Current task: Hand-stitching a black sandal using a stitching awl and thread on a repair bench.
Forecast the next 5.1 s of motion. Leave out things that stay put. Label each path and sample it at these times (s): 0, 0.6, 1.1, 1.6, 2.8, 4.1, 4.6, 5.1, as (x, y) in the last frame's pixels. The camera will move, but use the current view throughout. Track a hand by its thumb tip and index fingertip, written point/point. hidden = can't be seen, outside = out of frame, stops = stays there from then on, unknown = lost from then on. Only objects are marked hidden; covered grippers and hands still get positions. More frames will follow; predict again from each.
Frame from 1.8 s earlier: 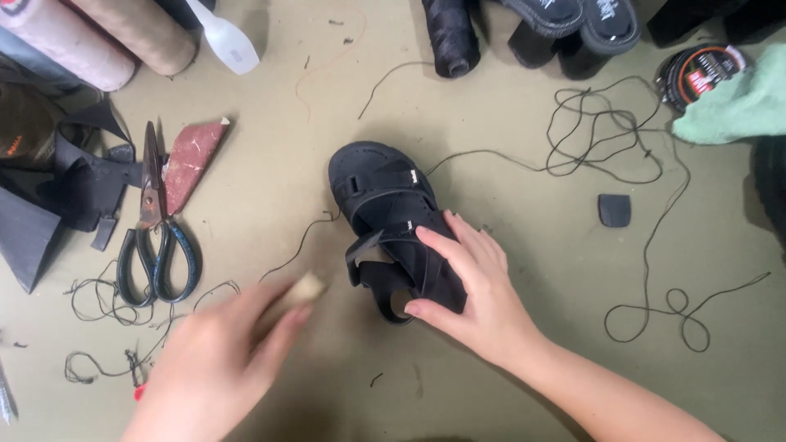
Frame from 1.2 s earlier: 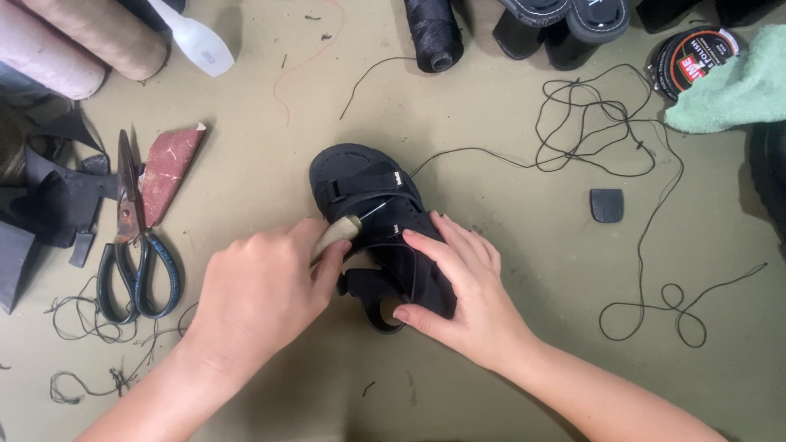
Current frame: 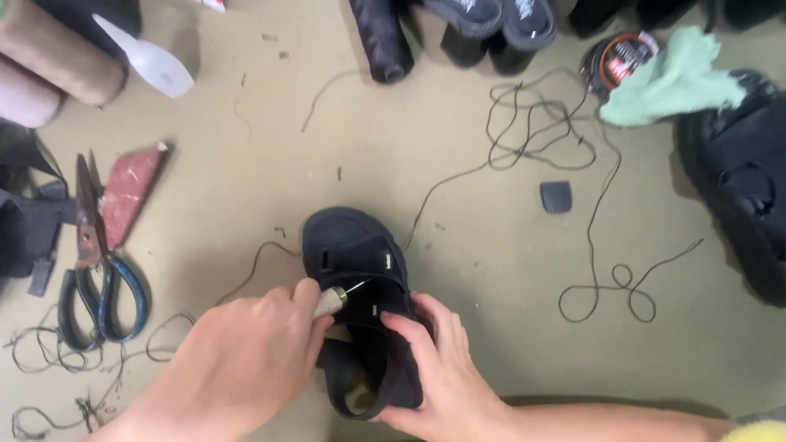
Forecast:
black strap sandal: (366, 307) (361, 307) (353, 312) (357, 310) (362, 310) (357, 283) stops
wooden-handled stitching awl: (328, 302) (314, 306) (319, 309) (317, 307) (332, 297) (331, 309) (323, 318) (326, 302)
left hand: (323, 320)/(293, 327) (307, 323)/(268, 338) (315, 326)/(278, 338) (310, 324)/(275, 335) (324, 312)/(291, 328) (332, 321)/(298, 316) (329, 332)/(291, 325) (331, 314)/(300, 312)
right hand: (371, 417)/(386, 317) (389, 412)/(385, 318) (372, 416)/(378, 327) (376, 416)/(378, 325) (378, 406)/(382, 325) (388, 341)/(382, 319) (383, 334)/(378, 313) (385, 334)/(376, 314)

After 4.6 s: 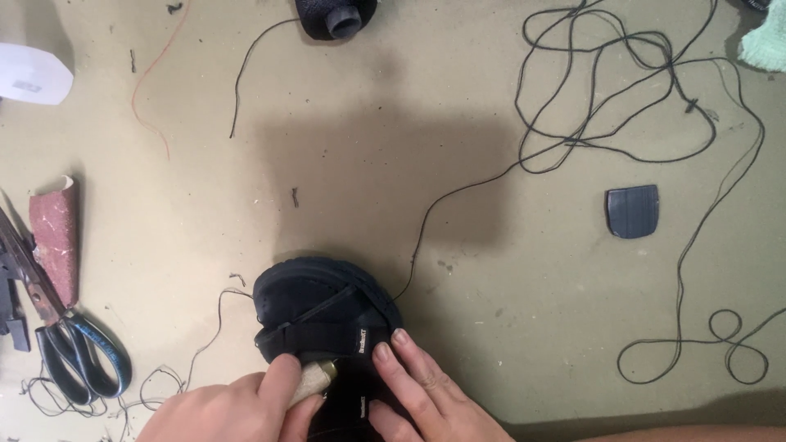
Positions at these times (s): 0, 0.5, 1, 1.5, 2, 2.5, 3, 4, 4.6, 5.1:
black strap sandal: (338, 350) (339, 350) (341, 345) (343, 352) outside outside outside (271, 395) (272, 403) (266, 410)
wooden-handled stitching awl: (312, 378) (309, 370) (320, 366) (325, 367) outside outside outside (231, 405) (229, 411) (225, 416)
long black stitching thread: (457, 190) (457, 190) (457, 190) (457, 190) (457, 190) (457, 190) (457, 190) (457, 190) (382, 198) (347, 280)
left hand: (319, 400)/(274, 395) (315, 390)/(278, 390) (328, 384)/(287, 386) (335, 383)/(300, 384) outside outside outside (215, 434)/(247, 388) (216, 438)/(247, 398) outside/(243, 400)
right hand: (378, 423)/(368, 400) (380, 425)/(367, 400) (380, 426)/(370, 405) (383, 429)/(365, 404) outside outside outside (210, 433)/(155, 333) (317, 252)/(327, 296) (195, 331)/(196, 361)

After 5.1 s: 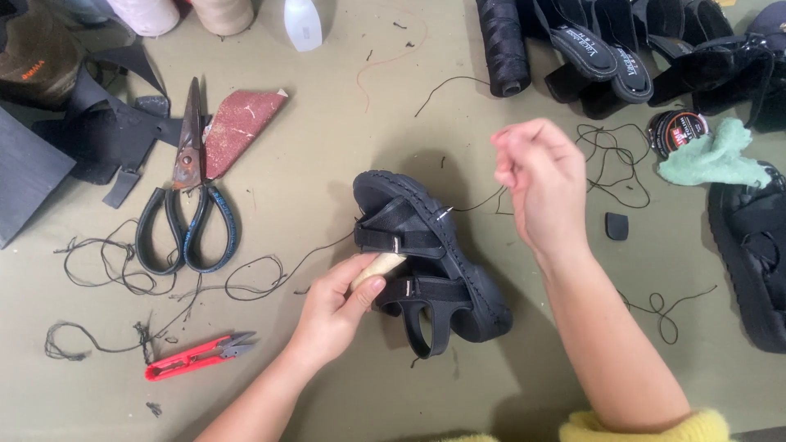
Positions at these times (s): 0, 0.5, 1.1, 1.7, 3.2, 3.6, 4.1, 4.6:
black strap sandal: (427, 260) (427, 260) (429, 259) (450, 220) (453, 209) (448, 205) (454, 210) (457, 220)
wooden-handled stitching awl: (383, 265) (383, 266) (383, 267) (430, 234) (432, 228) (427, 222) (432, 231) (431, 244)
long black stitching thread: (484, 203) (459, 204) (468, 223) (609, 286) (584, 266) stops
left hand: (379, 279)/(390, 264) (379, 279)/(390, 266) (378, 280)/(390, 266) (428, 248)/(435, 232) (416, 235)/(442, 248) (412, 235)/(430, 243) (421, 250)/(437, 255) (422, 264)/(437, 266)
right hand: (509, 142)/(508, 153) (461, 206)/(468, 198) (463, 232)/(468, 228) (485, 213)/(488, 178) (480, 191)/(483, 174) (476, 185)/(479, 168) (475, 189)/(480, 170) (474, 197)/(480, 180)

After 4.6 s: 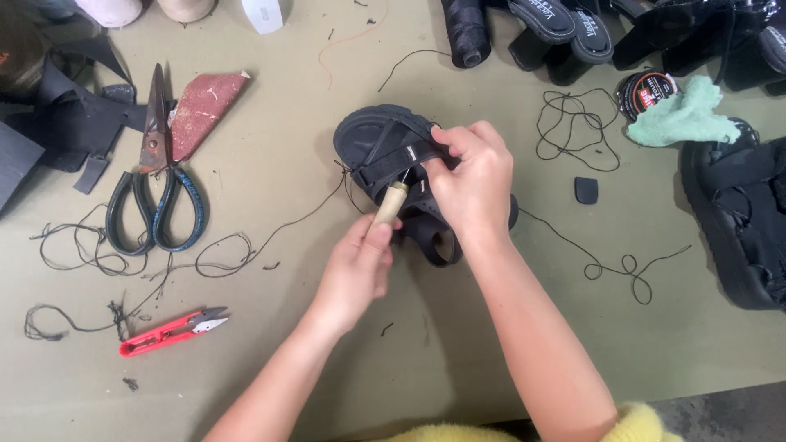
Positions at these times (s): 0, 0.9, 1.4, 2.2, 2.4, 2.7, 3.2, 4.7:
wooden-handled stitching awl: (391, 204) (386, 211) (391, 225) (365, 229) (371, 223) (370, 220) (363, 221) (374, 226)
left hand: (381, 223)/(399, 227) (391, 235)/(381, 224) (376, 245)/(405, 251) (356, 248)/(377, 257) (362, 241)/(380, 250) (361, 236)/(379, 244) (357, 238)/(375, 243) (364, 244)/(380, 248)
right hand: (431, 155)/(435, 137) (428, 157)/(432, 137) (433, 149)/(439, 130) (428, 161)/(438, 128) (429, 161)/(438, 127) (427, 159)/(437, 123) (410, 168)/(440, 124) (422, 171)/(442, 128)

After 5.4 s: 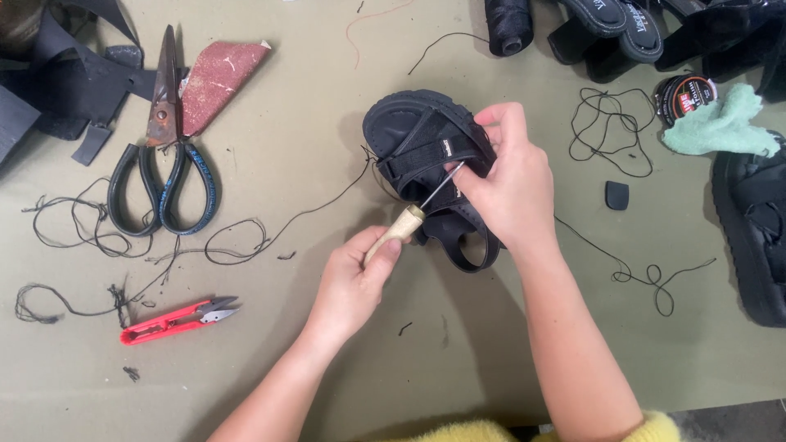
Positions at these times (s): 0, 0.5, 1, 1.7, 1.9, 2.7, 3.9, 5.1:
black strap sandal: (440, 176) (445, 176) (453, 178) (432, 191) (435, 189) (452, 165) (449, 190) (453, 188)
wooden-handled stitching awl: (404, 226) (325, 260) (333, 193) (343, 117) (346, 119) (345, 117) (355, 122) (368, 122)
long black stitching thread: (585, 239) (365, 221) (352, 289) (471, 123) (466, 118) (522, 121) (466, 107) (497, 77)
left hand: (394, 240)/(409, 243) (313, 292)/(319, 290) outside/(57, 437) (387, 146)/(366, 142) (384, 143)/(363, 143) (385, 142)/(361, 143) (390, 144)/(369, 148) (397, 145)/(376, 150)
right hand: (457, 171)/(481, 128) (457, 169)/(486, 131) (496, 158)/(486, 123) (460, 149)/(468, 137) (462, 140)/(467, 137) (544, 119)/(541, 130) (488, 108)/(481, 136) (513, 91)/(499, 116)

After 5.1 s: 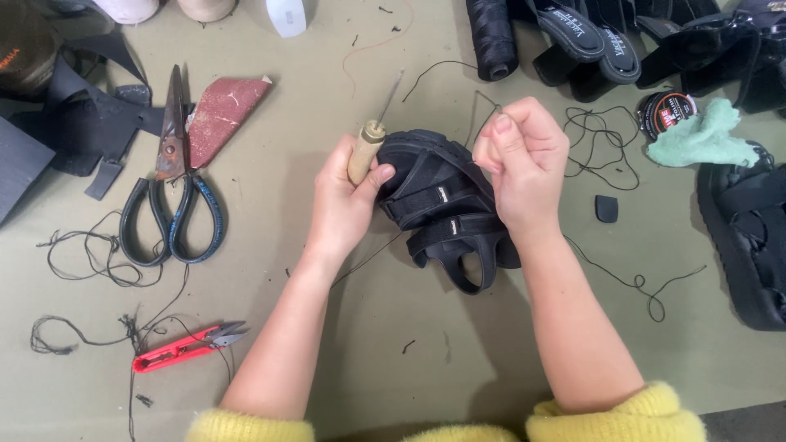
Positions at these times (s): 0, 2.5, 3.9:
wooden-handled stitching awl: (366, 146) (351, 150) (286, 271)
long black stitching thread: (485, 101) (578, 271) (361, 235)
left hand: (394, 166)/(374, 172) (389, 169)/(369, 170) (352, 267)/(343, 280)
right hand: (499, 116)/(487, 139) (659, 412)/(676, 378) (483, 182)/(482, 152)

